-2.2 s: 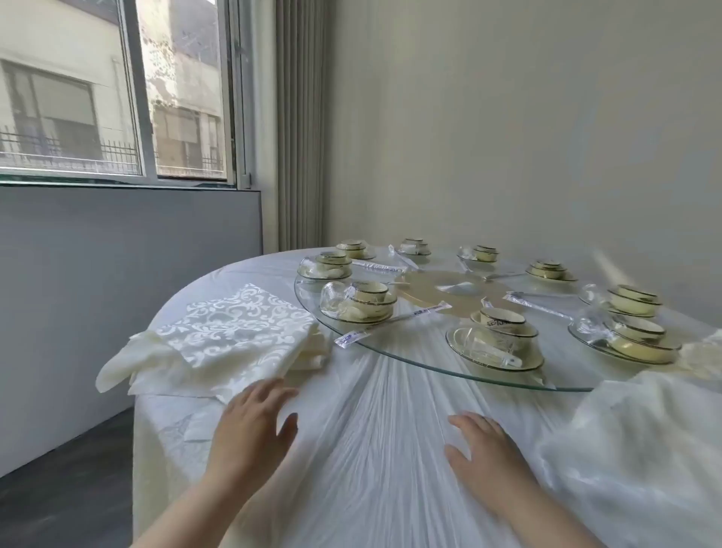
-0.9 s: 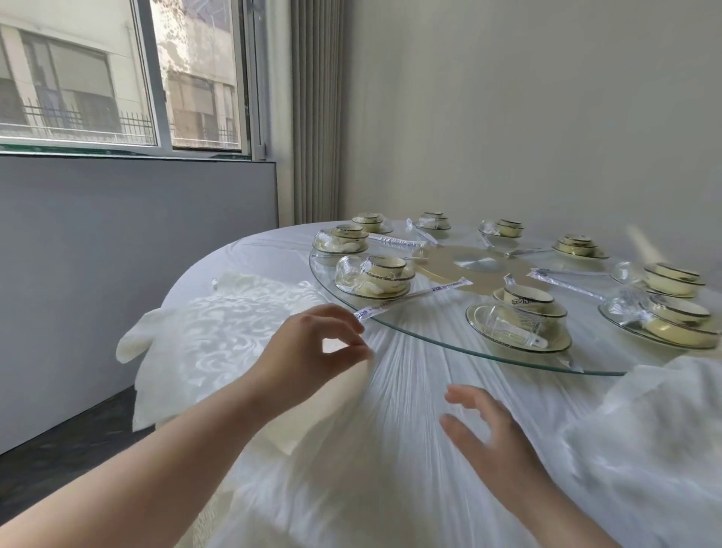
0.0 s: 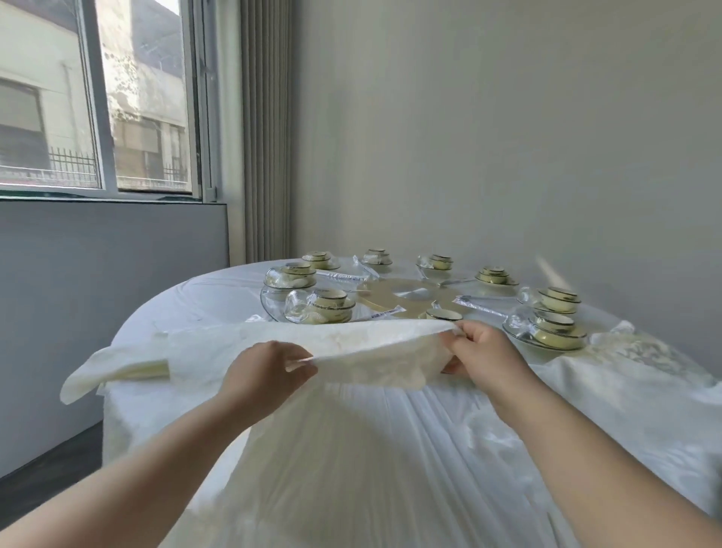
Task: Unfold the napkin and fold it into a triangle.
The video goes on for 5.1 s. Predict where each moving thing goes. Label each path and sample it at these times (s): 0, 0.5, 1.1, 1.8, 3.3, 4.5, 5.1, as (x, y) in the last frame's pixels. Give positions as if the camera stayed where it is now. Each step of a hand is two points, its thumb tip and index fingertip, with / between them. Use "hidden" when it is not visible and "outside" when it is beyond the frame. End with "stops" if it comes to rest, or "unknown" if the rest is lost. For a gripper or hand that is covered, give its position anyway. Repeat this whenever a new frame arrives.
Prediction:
cream damask cloth napkin: (310, 367) (438, 337) (416, 456) (359, 451) outside outside (380, 436)
left hand: (314, 354)/(315, 353) (237, 34)/(240, 87) (288, 184)/(235, 229) (286, 338)/(286, 328) (431, 545)/(403, 527) outside (349, 343)/(359, 342)
right hand: (443, 335)/(427, 339) outside (699, 124)/(709, 160) (420, 311)/(430, 329) outside (491, 520)/(478, 540) (465, 488)/(462, 463)

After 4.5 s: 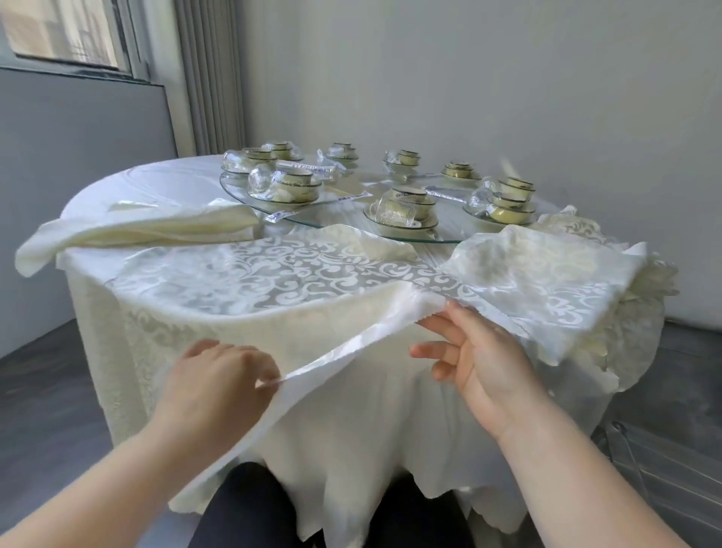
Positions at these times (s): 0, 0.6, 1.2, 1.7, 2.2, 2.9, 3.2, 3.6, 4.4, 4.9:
cream damask cloth napkin: (316, 311) (347, 280) (344, 297) (332, 286) (318, 315) (323, 306) (331, 307) (343, 316) (333, 315) (329, 313)
left hand: (286, 349)/(293, 370) (316, 198)/(326, 201) (331, 272)/(342, 238) (271, 270)/(263, 304) (269, 256)/(262, 269) (287, 232)/(282, 229) (317, 239)/(311, 218) (324, 242)/(329, 228) (346, 264)/(344, 253) (340, 267)/(339, 252)
right hand: (437, 300)/(426, 308) (418, 286)/(417, 270) (459, 288)/(451, 274) (373, 321)/(376, 317) (402, 291)/(407, 274) (383, 279)/(393, 282) (405, 270)/(407, 274) (421, 272)/(416, 277) (424, 272)/(414, 267) (343, 331)/(337, 340)

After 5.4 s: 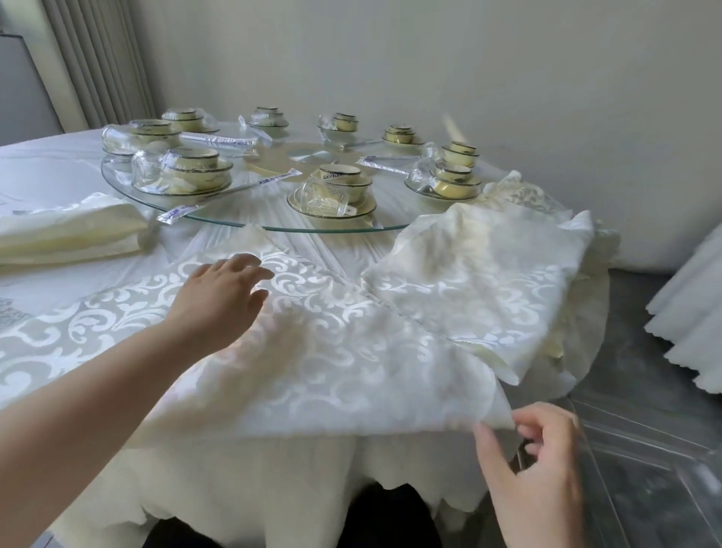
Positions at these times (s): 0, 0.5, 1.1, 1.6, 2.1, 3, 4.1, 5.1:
cream damask cloth napkin: (254, 356) (242, 351) (248, 350) (251, 346) (231, 355) (206, 347) (193, 346) (257, 350)
left hand: (274, 282)/(280, 259) (366, 428)/(377, 331) (367, 428)/(375, 331) (367, 429)/(375, 332) (365, 427)/(373, 327) outside outside (244, 248)/(239, 263)
right hand: (468, 426)/(497, 409) (456, 397)/(488, 395) (513, 392)/(519, 409) (562, 363)/(529, 383) (410, 328)/(379, 323) (258, 319)/(251, 285) (240, 338)/(231, 322) (269, 341)/(261, 339)

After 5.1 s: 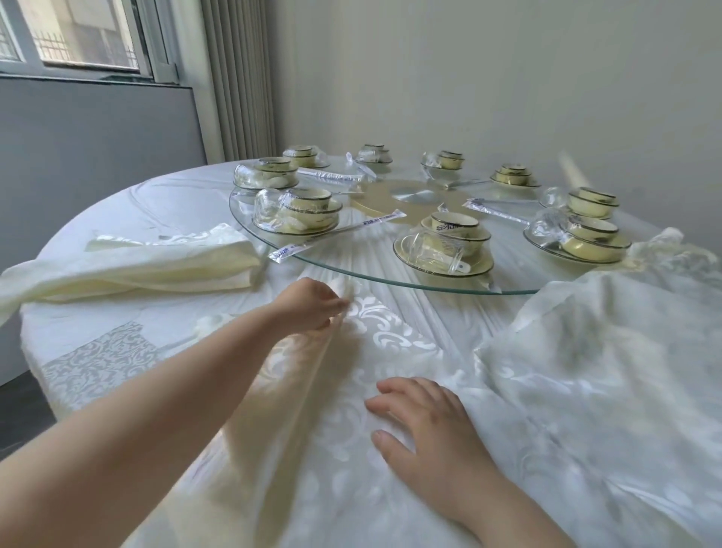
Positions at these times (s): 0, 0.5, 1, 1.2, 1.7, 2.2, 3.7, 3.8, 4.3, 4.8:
cream damask cloth napkin: (350, 429) (342, 436) (329, 426) (338, 414) (333, 420) (329, 448) (338, 420) (344, 398) (345, 391) (342, 396)
left hand: (346, 302)/(340, 318) (278, 416)/(308, 331) (279, 413)/(308, 330) (280, 345)/(260, 308) (309, 425)/(316, 385) (255, 475)/(318, 369) outside/(282, 544) outside/(279, 543) (256, 422)/(278, 372) (280, 443)/(283, 433)
right hand: (368, 432)/(357, 421) (360, 386)/(353, 381) (321, 329)/(317, 307) (321, 330)/(317, 306) (322, 330)/(318, 307) (322, 406)/(329, 369) (411, 279)/(412, 281) (377, 286)/(377, 290) (368, 283)/(360, 294) (355, 285)/(369, 275)

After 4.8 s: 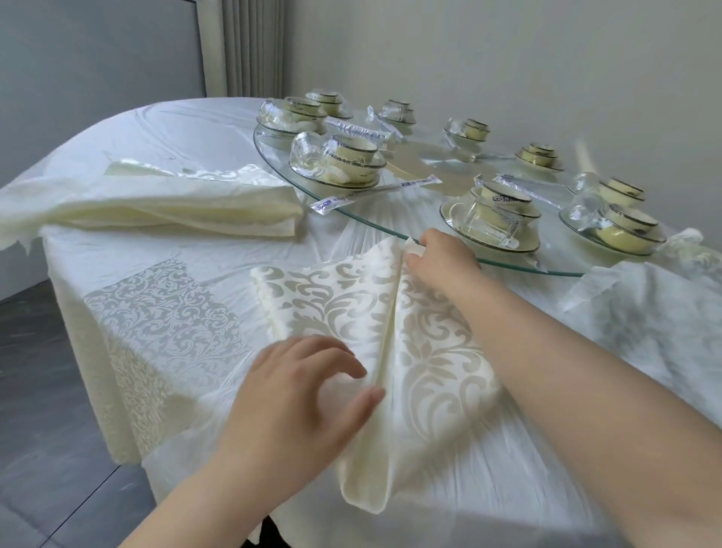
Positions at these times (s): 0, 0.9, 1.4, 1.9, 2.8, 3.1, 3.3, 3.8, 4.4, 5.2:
cream damask cloth napkin: (384, 356) (408, 396) (381, 381) (384, 366) (382, 373) (388, 370) (389, 368) (391, 367) (390, 367) (399, 371)
left hand: (391, 398)/(375, 388) (376, 530)/(400, 477) (388, 275)/(359, 274) (385, 256)/(384, 252) (381, 226)/(368, 207) (369, 306)/(371, 284) (376, 312)/(374, 282) (396, 333)/(380, 285) (396, 326)/(380, 285) (428, 428)/(399, 421)
right hand: (410, 248)/(420, 240) (457, 476)/(420, 448) (380, 306)/(390, 312) (395, 310)/(385, 303) (397, 306)/(383, 284) (392, 306)/(385, 286) (393, 295)/(386, 283) (389, 258)/(372, 252) (397, 248)/(384, 231) (404, 377)/(386, 337)

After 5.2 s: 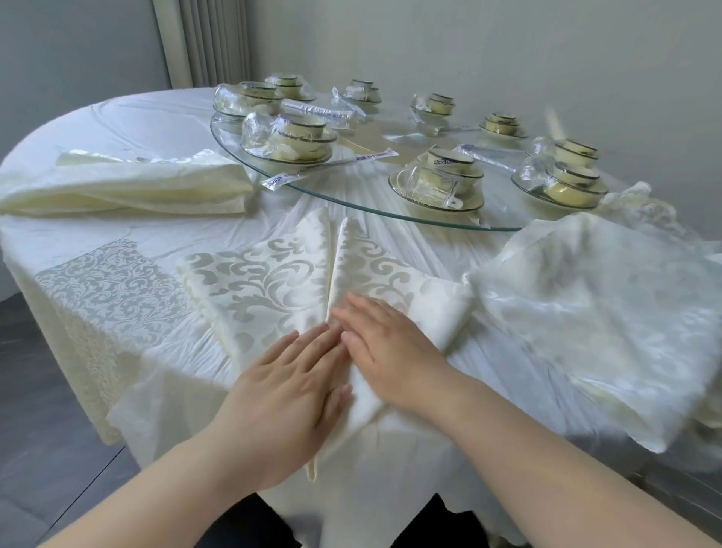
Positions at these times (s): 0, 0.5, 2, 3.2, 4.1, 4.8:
cream damask cloth napkin: (327, 316) (327, 317) (321, 320) (326, 281) (341, 320) (331, 325)
left hand: (347, 360)/(338, 366) (348, 363)/(337, 363) (287, 433)/(302, 354) (347, 227)/(317, 260) (337, 208)/(344, 213) (284, 265)/(281, 245)
right hand: (335, 323)/(322, 291) (400, 277)/(379, 245) (349, 360)/(344, 335) (411, 245)/(423, 287) (382, 241)/(389, 243) (382, 258)/(373, 249)

